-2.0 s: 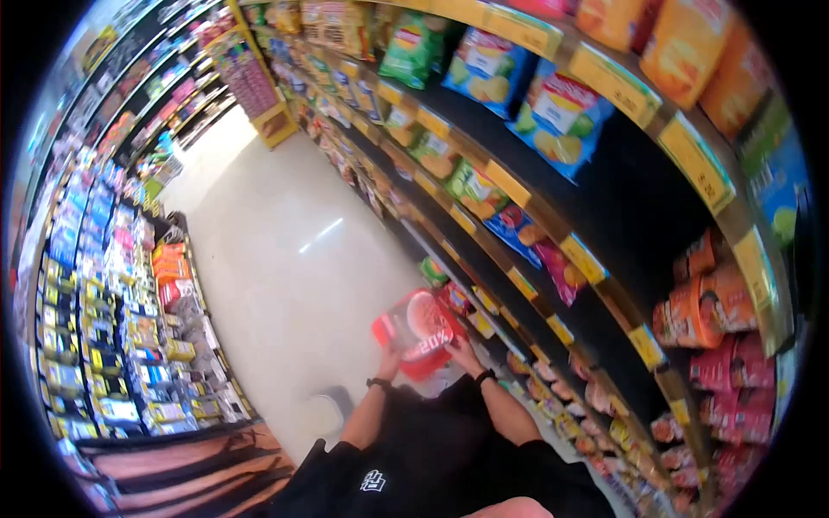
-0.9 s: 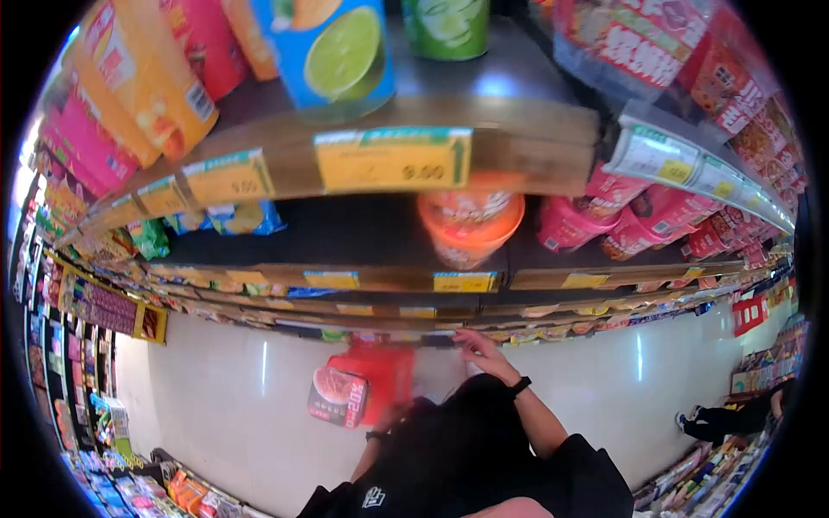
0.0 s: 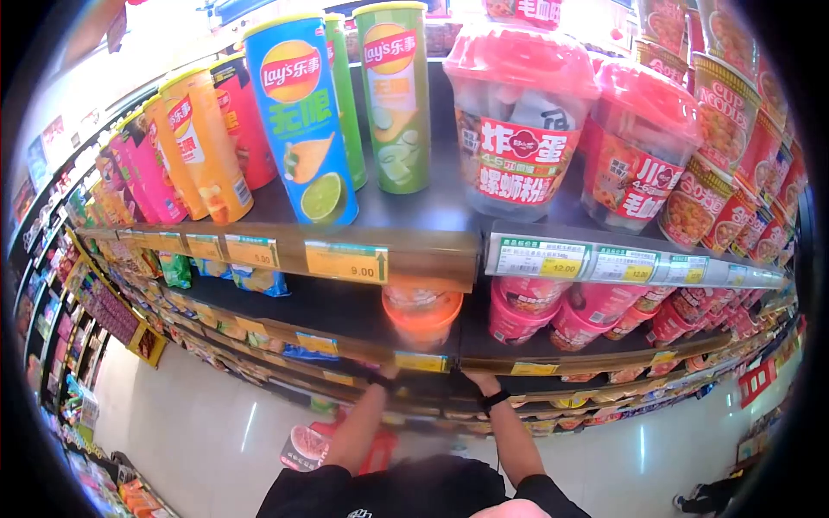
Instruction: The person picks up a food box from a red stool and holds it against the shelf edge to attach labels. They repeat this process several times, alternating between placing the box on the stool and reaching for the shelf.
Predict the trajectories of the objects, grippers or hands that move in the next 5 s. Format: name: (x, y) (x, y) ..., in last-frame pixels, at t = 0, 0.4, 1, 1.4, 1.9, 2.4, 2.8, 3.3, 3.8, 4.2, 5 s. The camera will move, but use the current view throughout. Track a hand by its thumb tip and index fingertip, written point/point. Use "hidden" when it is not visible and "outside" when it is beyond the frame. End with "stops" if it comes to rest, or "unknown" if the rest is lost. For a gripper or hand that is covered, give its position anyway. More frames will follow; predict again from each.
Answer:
black and red spicy chicken rice box: hidden hidden (442, 381) (413, 400) (339, 438) (315, 446) (311, 446) (315, 447) (301, 444) stops
left hand: (415, 353)/(411, 348) (414, 360)/(412, 353) (402, 376)/(391, 359) (372, 418)/(354, 392) (316, 462)/(298, 449) (297, 463)/(283, 457) (290, 461)/(277, 456) (290, 461)/(276, 462) (298, 445)/(270, 442) (433, 401)/(421, 382) (458, 376)/(447, 368)
right hand: (470, 358)/(473, 353) (467, 354)/(470, 349) (463, 370)/(463, 364) (434, 396)/(435, 380) (334, 426)/(331, 419) (308, 438)/(305, 433) (305, 436)/(305, 429) (341, 430)/(340, 429) (445, 413)/(439, 415) (537, 373)/(537, 371) (501, 385)/(512, 379)

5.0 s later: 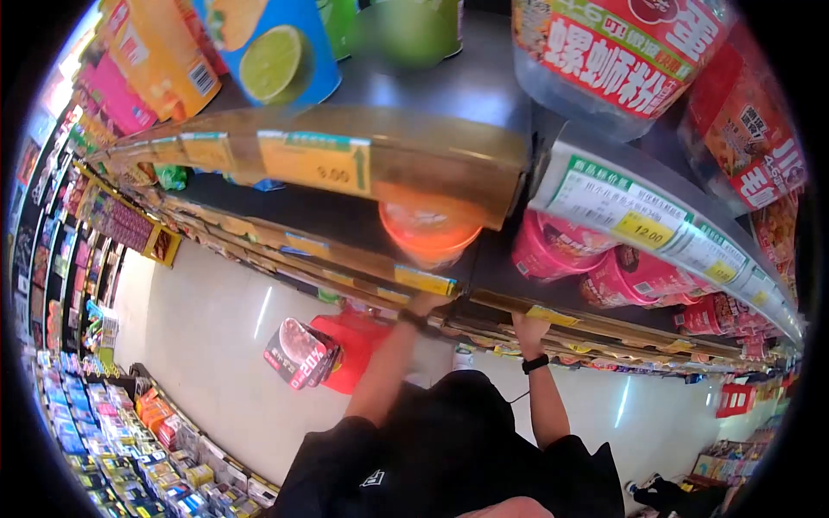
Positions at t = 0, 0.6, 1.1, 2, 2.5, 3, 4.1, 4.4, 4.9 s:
black and red shredded pork rice box: hidden (475, 306) (480, 305) (482, 306) (489, 308) (490, 309) (370, 317) (288, 348) (266, 358)
left hand: (467, 296)/(457, 283) (468, 305)/(459, 276) (463, 318)/(459, 292) (466, 306)/(463, 295) (463, 288)/(456, 282) (467, 294)/(458, 289) (378, 346)/(358, 314) (312, 369)/(292, 352) (275, 377)/(266, 367)
right hand: (512, 312)/(525, 307) (504, 308)/(519, 310) (495, 320)/(519, 310) (498, 320)/(527, 300) (499, 317)/(526, 300) (499, 319)/(519, 308) (434, 343)/(443, 305) (346, 355)/(340, 325) (313, 363)/(306, 340)

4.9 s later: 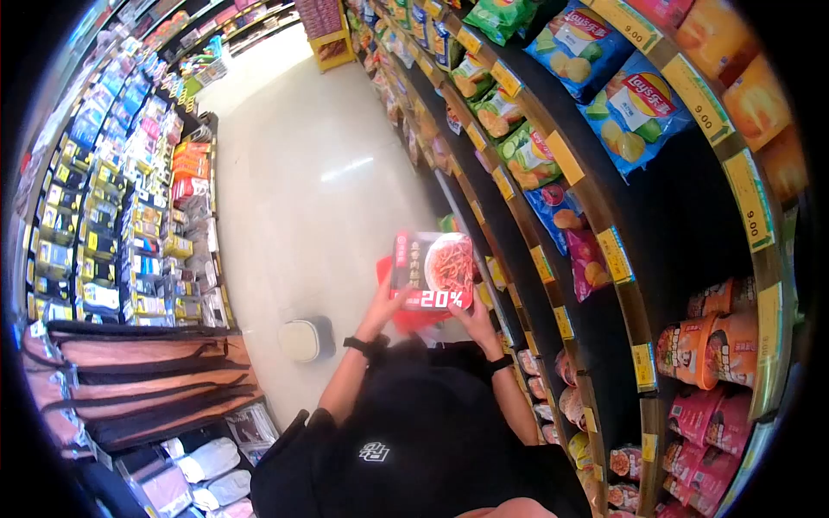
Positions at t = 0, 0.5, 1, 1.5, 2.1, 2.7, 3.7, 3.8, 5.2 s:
black and red shredded pork rice box: (433, 271) (436, 279) (435, 277) (455, 282) (510, 312) (581, 373) hidden hidden hidden
left hand: (411, 288)/(400, 265) (409, 287)/(405, 268) (413, 291)/(411, 276) (431, 292)/(431, 285) (485, 320)/(485, 298) (555, 381)/(578, 345) (616, 370)/(616, 357) (616, 362)/(616, 349) (463, 295)/(460, 282)
right hand: (452, 305)/(463, 280) (456, 299)/(483, 277) (452, 305)/(464, 281) (470, 312)/(486, 288) (516, 347)/(537, 329) (569, 402)/(589, 392) (610, 414)/(617, 414) (612, 410)/(619, 409) (516, 356)/(515, 348)

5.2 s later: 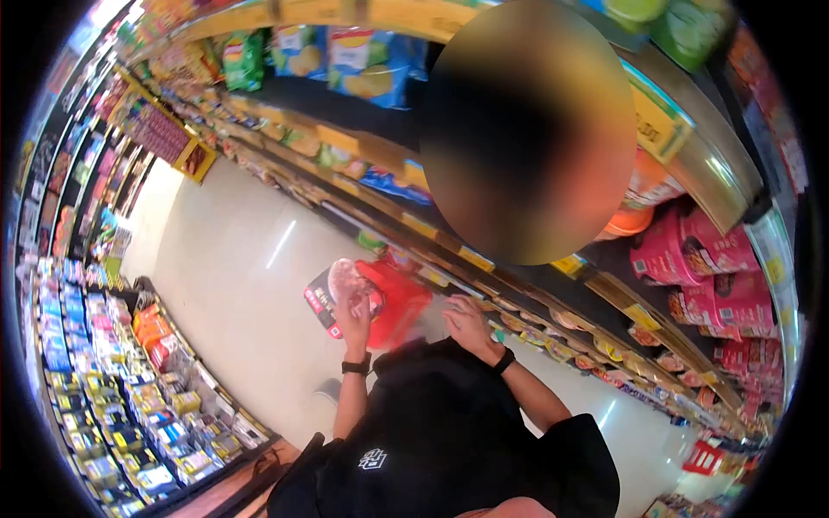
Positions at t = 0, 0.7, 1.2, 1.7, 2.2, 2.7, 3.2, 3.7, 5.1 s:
black and red spicy chicken rice box: (342, 295) (347, 294) (395, 290) (570, 304) (578, 292) stops
left hand: (366, 299)/(356, 291) (339, 316)/(328, 307) (379, 321)/(360, 292) (547, 314)/(555, 278) (578, 293)/(577, 277) (583, 298)/(577, 280) (577, 293)/(572, 281) (573, 291)/(570, 276) (591, 301)/(588, 288)
right hand: (447, 319)/(442, 312) (368, 304)/(375, 280) (420, 314)/(437, 288) (576, 329)/(609, 319) (605, 309)/(615, 302) (605, 306)/(610, 307) (602, 307)/(608, 311) (608, 306)/(612, 309) (602, 304)/(602, 314)

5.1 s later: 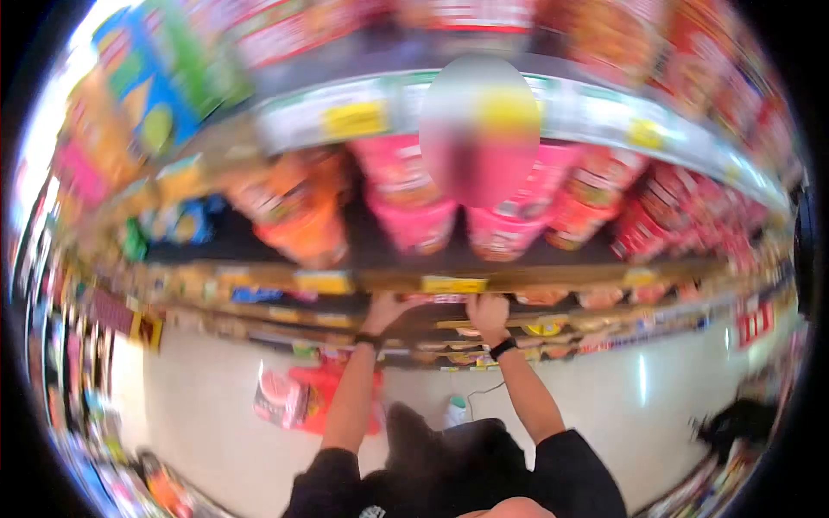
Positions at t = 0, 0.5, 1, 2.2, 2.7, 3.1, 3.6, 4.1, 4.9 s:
black and red shredded pork rice box: (280, 399) (280, 399) (280, 399) (283, 397) (283, 395) (282, 378) (353, 323) hidden hidden
left hand: (427, 301)/(424, 291) (396, 339)/(377, 316) (362, 444)/(356, 442) (282, 420)/(270, 413) (276, 414)/(267, 405) (267, 405)/(257, 386) (313, 345)/(301, 311) (334, 290)/(333, 283) (349, 288)/(349, 283)
right hand: (470, 296)/(480, 304) (473, 288)/(489, 277) (475, 294)/(488, 281) (282, 401)/(279, 377) (287, 392)/(285, 376) (282, 384)/(288, 362) (365, 341)/(380, 319) (365, 298)/(377, 285) (366, 310)/(382, 298)

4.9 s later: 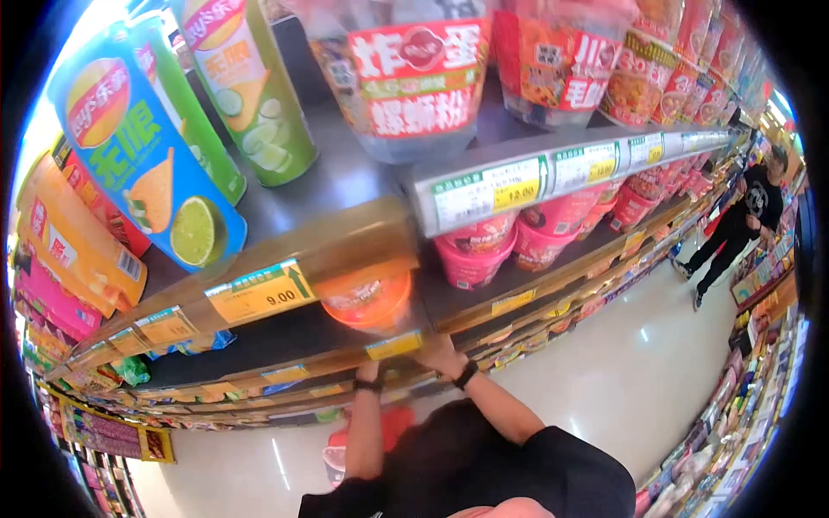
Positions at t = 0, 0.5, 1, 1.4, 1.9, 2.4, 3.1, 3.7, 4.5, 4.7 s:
black and red spicy chicken rice box: (337, 460) (337, 460) (343, 467) (345, 466) (344, 468) (330, 451) (396, 368) hidden hidden hidden
left hand: (384, 340)/(379, 335) (357, 445)/(347, 440) (358, 474)/(339, 476) (357, 476)/(335, 489) (336, 484)/(337, 486) (327, 469)/(309, 466) (369, 382)/(349, 362) (391, 353)/(384, 343) stops
right hand: (409, 354)/(416, 338) (410, 402)/(413, 370) (388, 449)/(371, 437) (362, 459)/(354, 445) (357, 460)/(346, 451) (355, 450)/(347, 437) (423, 369)/(425, 352) (406, 353)/(423, 333) (411, 357)/(422, 332) (412, 356)/(421, 331)

